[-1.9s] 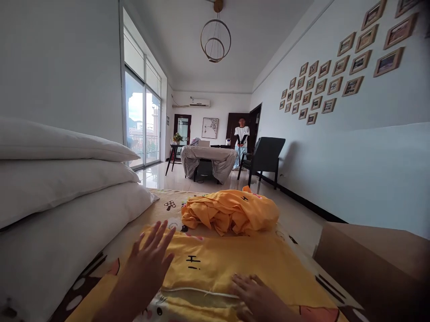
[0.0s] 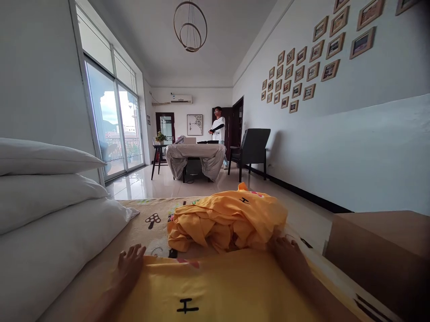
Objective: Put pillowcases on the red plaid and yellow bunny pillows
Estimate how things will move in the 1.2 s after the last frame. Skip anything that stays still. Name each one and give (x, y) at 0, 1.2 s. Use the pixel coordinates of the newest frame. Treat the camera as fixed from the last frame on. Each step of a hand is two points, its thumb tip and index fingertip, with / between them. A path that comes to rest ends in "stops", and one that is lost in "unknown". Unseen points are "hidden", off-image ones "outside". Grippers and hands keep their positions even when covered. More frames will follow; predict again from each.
yellow bunny pillowcase: (208, 293) (201, 301)
left hand: (135, 258)/(145, 250) outside/(191, 309)
right hand: (283, 248)/(272, 242) outside/(207, 294)

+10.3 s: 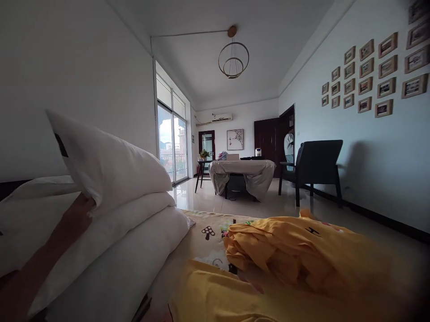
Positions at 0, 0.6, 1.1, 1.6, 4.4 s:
yellow bunny pillowcase: (239, 300) (239, 300) (239, 300) (239, 300) (210, 289)
white pillow: hidden hidden (178, 255) (205, 239) outside

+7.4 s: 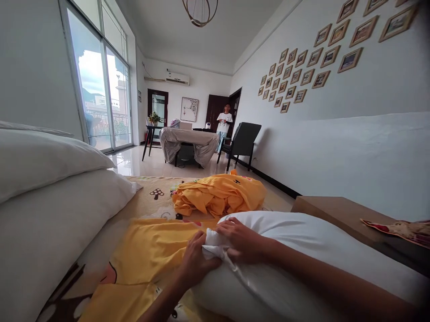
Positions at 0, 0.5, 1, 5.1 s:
yellow bunny pillowcase: (161, 246) (161, 246) (168, 249) (176, 267)
white pillow: (302, 267) (306, 268) (314, 264) hidden
left hand: (217, 259)/(215, 250) (218, 264)/(219, 263) (185, 246)/(188, 239) (174, 263)/(165, 276)
right hand: (228, 253)/(215, 237) (232, 282)/(214, 237) (233, 262)/(230, 254) unknown

